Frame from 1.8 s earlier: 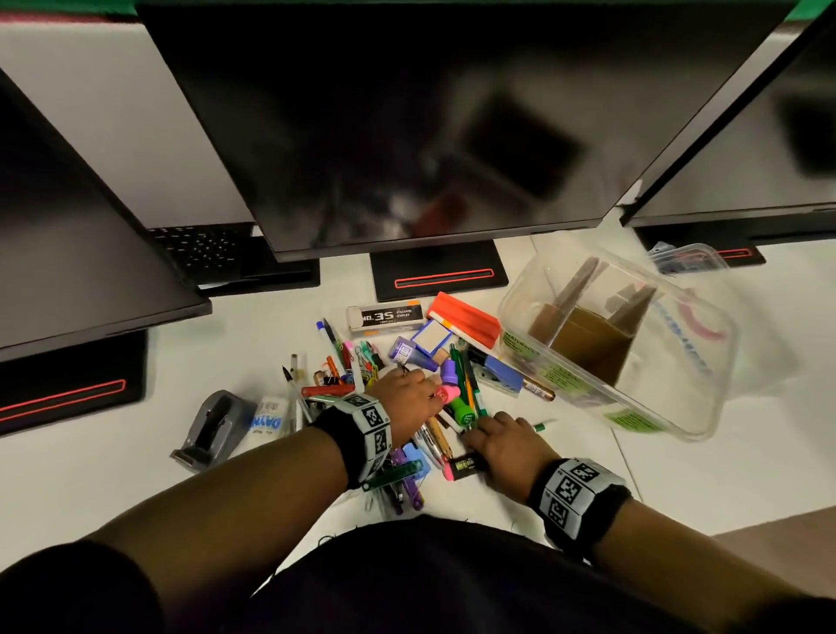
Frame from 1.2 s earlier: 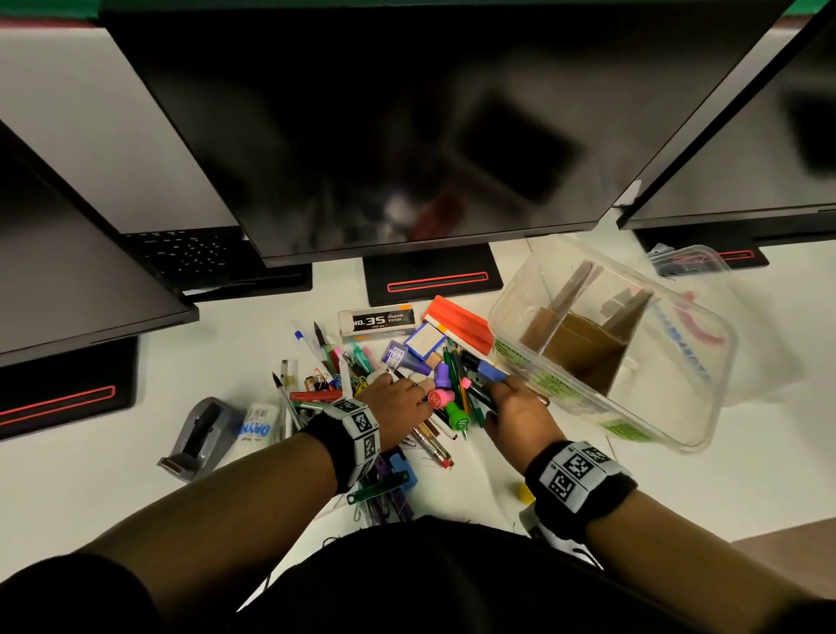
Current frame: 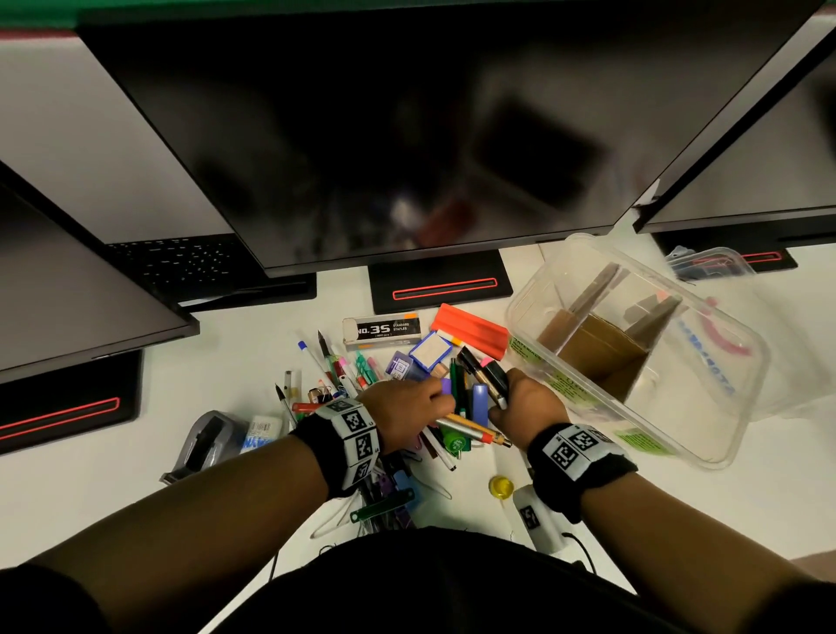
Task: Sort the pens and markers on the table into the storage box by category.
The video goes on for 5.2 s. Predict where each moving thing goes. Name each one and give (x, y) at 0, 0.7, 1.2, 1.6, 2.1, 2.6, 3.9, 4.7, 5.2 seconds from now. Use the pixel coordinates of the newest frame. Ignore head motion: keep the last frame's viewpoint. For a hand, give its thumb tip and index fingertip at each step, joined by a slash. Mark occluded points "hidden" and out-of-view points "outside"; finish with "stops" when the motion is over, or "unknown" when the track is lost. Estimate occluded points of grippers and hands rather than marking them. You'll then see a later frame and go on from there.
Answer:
clear storage box with cardboard dividers: (632, 350) (632, 350) (632, 350) (632, 350) (613, 347) stops
pink-capped black highlighter bunched with pens: (486, 374) (460, 343) (600, 264) (538, 315) (520, 346) stops
orange pen and red-tipped white pen: (468, 429) (406, 344) (401, 315) (422, 303) (458, 302) (489, 296) (540, 251) (539, 309) (540, 311)
left hand: (425, 422)/(446, 404) (399, 376)/(391, 364) (397, 343)/(394, 338) (412, 327)/(415, 330) (448, 323)/(449, 321) (479, 319)/(479, 320) (581, 266)/(563, 265) (532, 344)/(548, 343) (550, 320)/(542, 316)
right hand: (493, 404)/(503, 389) (475, 371)/(479, 349) (569, 275)/(576, 276) (543, 277)/(557, 282) (498, 361)/(503, 362) (530, 343)/(520, 339) (578, 313)/(568, 265) (583, 421)/(556, 358) (564, 414)/(556, 357)

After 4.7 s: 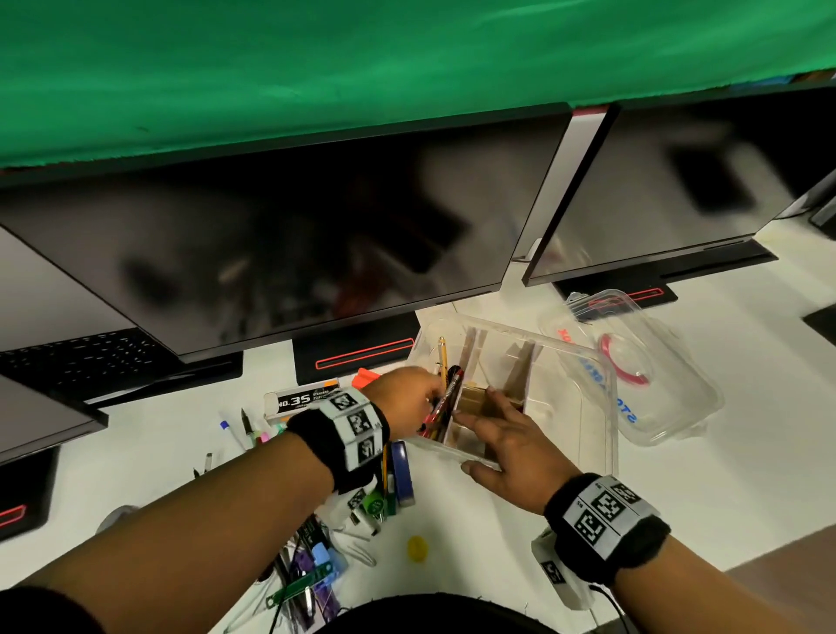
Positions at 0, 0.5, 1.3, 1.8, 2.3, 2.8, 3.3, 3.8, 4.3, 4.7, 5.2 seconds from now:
bunch of green, orange and white pens: hidden hidden (374, 466) (325, 469) (359, 460) (355, 440) (371, 428) (359, 436) (363, 439) (359, 442) (393, 393)
teal pen and pink pen: hidden hidden hidden (241, 488) (241, 488) (241, 488) (241, 488) (254, 488) (255, 468) (219, 432) (248, 396)
left hand: (427, 398)/(446, 395) (437, 374)/(434, 371) (275, 440)/(293, 431) (256, 504)/(271, 486) (273, 453)/(291, 437) (293, 452)/(302, 436) (291, 455)/(291, 454) (282, 468)/(295, 454) (274, 461)/(281, 448) (261, 444)/(247, 463) (285, 421)/(296, 421)
right hand: (467, 466)/(452, 409) (459, 462)/(452, 407) (423, 430)/(426, 416) (335, 486)/(337, 478) (342, 484)/(340, 476) (345, 452)/(363, 445) (369, 442)/(384, 427) (346, 463)/(365, 447) (343, 441)/(369, 438) (333, 436)/(336, 456) (369, 369)/(364, 372)

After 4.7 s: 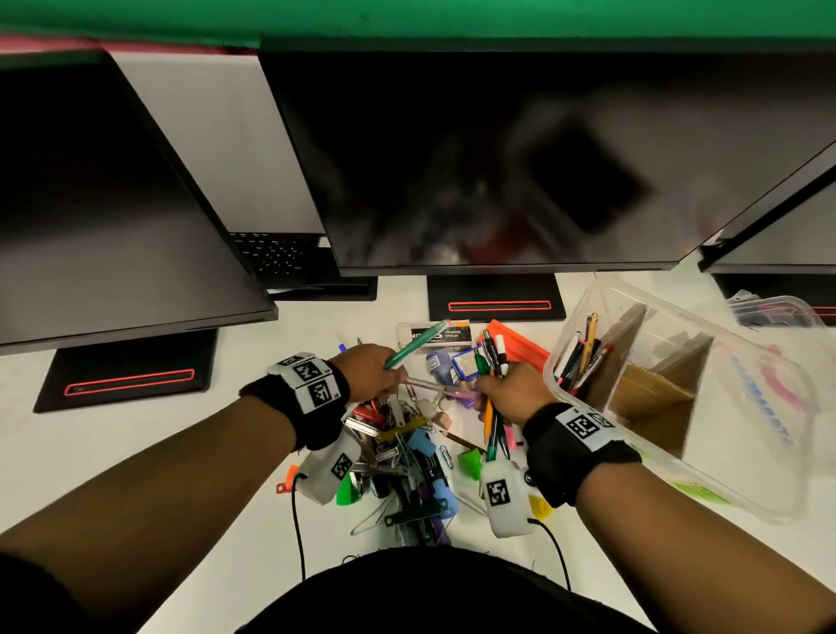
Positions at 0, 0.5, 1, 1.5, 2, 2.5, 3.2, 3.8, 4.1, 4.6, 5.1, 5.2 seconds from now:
bunch of green, orange and white pens: (494, 392) (556, 353) (593, 349) (589, 365) stops
teal pen and pink pen: (418, 350) (454, 322) (580, 319) (599, 326) (613, 332) (589, 365) (576, 354) stops
blue-capped white pen bunched with other pens: (342, 348) (342, 348) (342, 348) (342, 348) (342, 348) (342, 348) (342, 348) (342, 348) (354, 345) (372, 342) (315, 357) (323, 362)
blue highlighter bunched with red pens: hidden hidden hidden hidden hidden hidden (436, 480) (436, 480) (436, 480) (439, 434) (405, 370) (384, 373)
left hand: (409, 370)/(396, 384) (446, 354)/(453, 357) (546, 357)/(553, 354) (569, 360)/(583, 358) (602, 354)/(584, 337) (586, 353)/(611, 332) (363, 391)/(382, 386) (354, 396)/(362, 394) (376, 353)/(350, 337) (368, 362)/(362, 334) (323, 368)/(310, 381) (332, 382)/(313, 397)
right hand: (477, 381)/(479, 400) (546, 322)/(544, 325) (602, 310)/(617, 330) (639, 340)/(630, 344) (638, 453)/(617, 435) (645, 447)/(613, 424) (476, 433)/(466, 433) (449, 425)/(440, 419) (435, 446)/(436, 433) (437, 445)/(449, 439) (407, 380)/(411, 382) (388, 382)/(394, 382)

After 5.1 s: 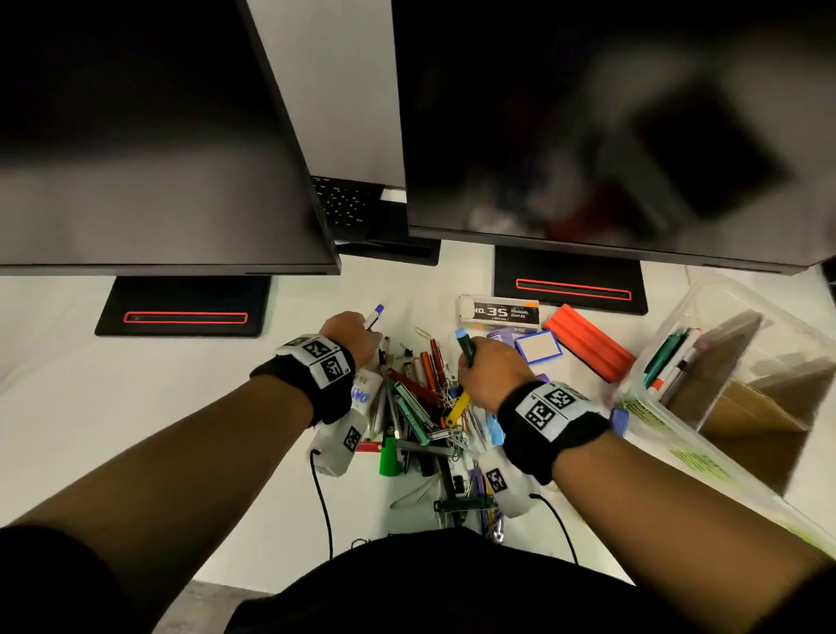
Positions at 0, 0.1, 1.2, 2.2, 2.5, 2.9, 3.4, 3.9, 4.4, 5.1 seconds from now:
clear storage box with cardboard dividers: (742, 412) (742, 412) (742, 412) (742, 412) (742, 412) (742, 412) (751, 405) (758, 415) (771, 408) (739, 406)
blue-capped white pen bunched with other pens: (372, 319) (381, 326) (382, 320) (413, 337) (475, 332) (588, 314) (712, 323) (696, 356) (691, 364) (691, 364)
blue highlighter bunched with red pens: (466, 346) (442, 346) (431, 349) (517, 346) (641, 327) (673, 357) (670, 353) (666, 348) stops
left hand: (377, 331)/(362, 342) (385, 347)/(366, 360) (385, 333)/(379, 349) (420, 331)/(428, 340) (486, 328)/(493, 343) (607, 334)/(610, 334) (722, 356)/(717, 337) (715, 360)/(704, 328) (557, 351)/(572, 349) (406, 403)/(421, 397)
right hand: (467, 357)/(469, 359) (446, 356)/(450, 356) (427, 366)/(445, 363) (508, 324)/(505, 344) (624, 303)/(620, 322) (694, 332)/(692, 348) (707, 490)/(705, 458) (727, 476)/(710, 462) (698, 444)/(696, 425) (517, 426)/(499, 410)

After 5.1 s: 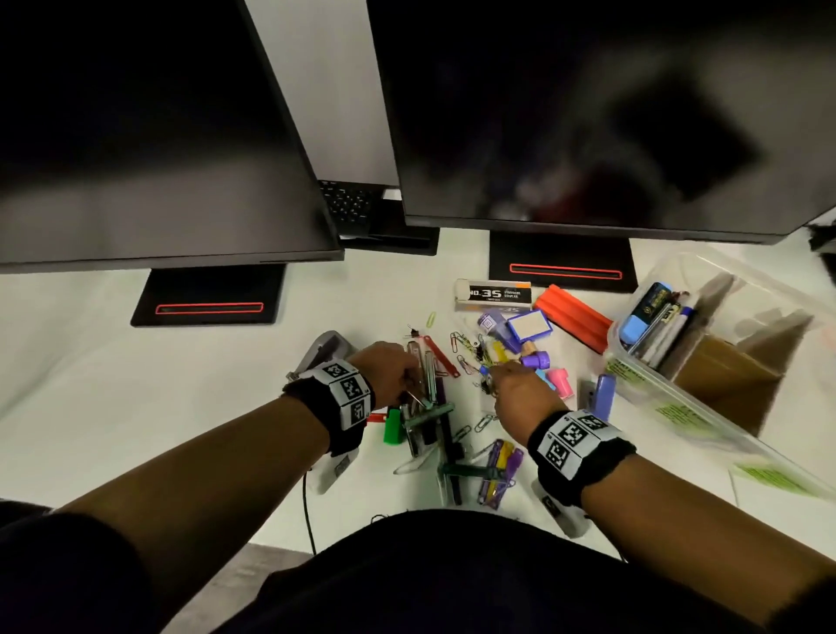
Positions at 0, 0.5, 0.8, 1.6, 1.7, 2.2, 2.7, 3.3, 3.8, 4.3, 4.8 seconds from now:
brown marker with black cap: hidden hidden hidden (428, 354) (414, 341) (381, 344) (384, 349) (398, 347) (456, 295) (565, 267) (669, 279)
green highlighter bunched with blue-and-white pen: (395, 422) (395, 422) (395, 422) (395, 422) (395, 422) (390, 402) (438, 385) (458, 342) (570, 319) (680, 310) (649, 304)
left hand: (405, 376)/(420, 372) (398, 365)/(424, 354) (415, 378)/(432, 360) (384, 349)/(401, 341) (376, 350)/(386, 342) (354, 361)/(355, 359) (377, 382)/(365, 364) (387, 384)/(379, 363) (449, 331)/(454, 324) (554, 304)/(562, 295) (667, 311)/(667, 282)
right hand: (510, 394)/(494, 382) (470, 385)/(468, 378) (447, 397)/(454, 387) (469, 343)/(476, 345) (465, 339)/(470, 345) (406, 419)/(373, 416) (448, 402)/(414, 393) (462, 350)/(468, 339) (554, 312)/(557, 319) (678, 307)/(673, 312) (700, 322)/(689, 317)

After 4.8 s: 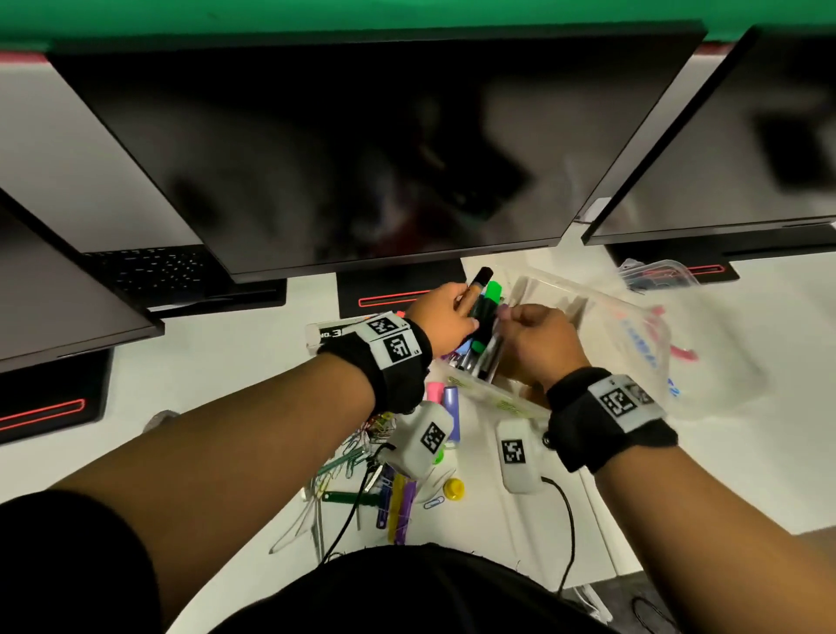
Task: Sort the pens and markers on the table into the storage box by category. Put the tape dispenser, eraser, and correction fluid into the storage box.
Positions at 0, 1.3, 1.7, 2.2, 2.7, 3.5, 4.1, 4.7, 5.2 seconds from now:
clear storage box with cardboard dividers: (562, 346) (562, 346) (562, 346) (562, 346) (562, 346) (562, 346) (537, 361) (522, 367) (529, 361)
gray tape dispenser: (161, 420) hidden (162, 450) (191, 439) (224, 395) (455, 344) (576, 378) (553, 401) (553, 401)
small box labeled No. 35: (332, 335) (332, 335) (332, 335) (322, 336) (306, 391) hidden hidden hidden (345, 423)
brown marker with black cap: (472, 293) (465, 341) stops
left hand: (474, 321)/(473, 296) (251, 378)/(259, 359) (171, 448)/(156, 416) (198, 463)/(184, 429) (209, 410)/(233, 350) (455, 381)/(459, 255) (443, 389)/(454, 389) (423, 365)/(437, 348) (334, 439)/(345, 413)
right hand: (499, 325)/(493, 322) (354, 402)/(356, 400) (328, 373)/(330, 349) (350, 354)/(350, 316) (332, 411)/(340, 377) (473, 330)/(472, 317) (584, 367)/(589, 363) (562, 348)/(566, 355) (366, 418)/(366, 408)

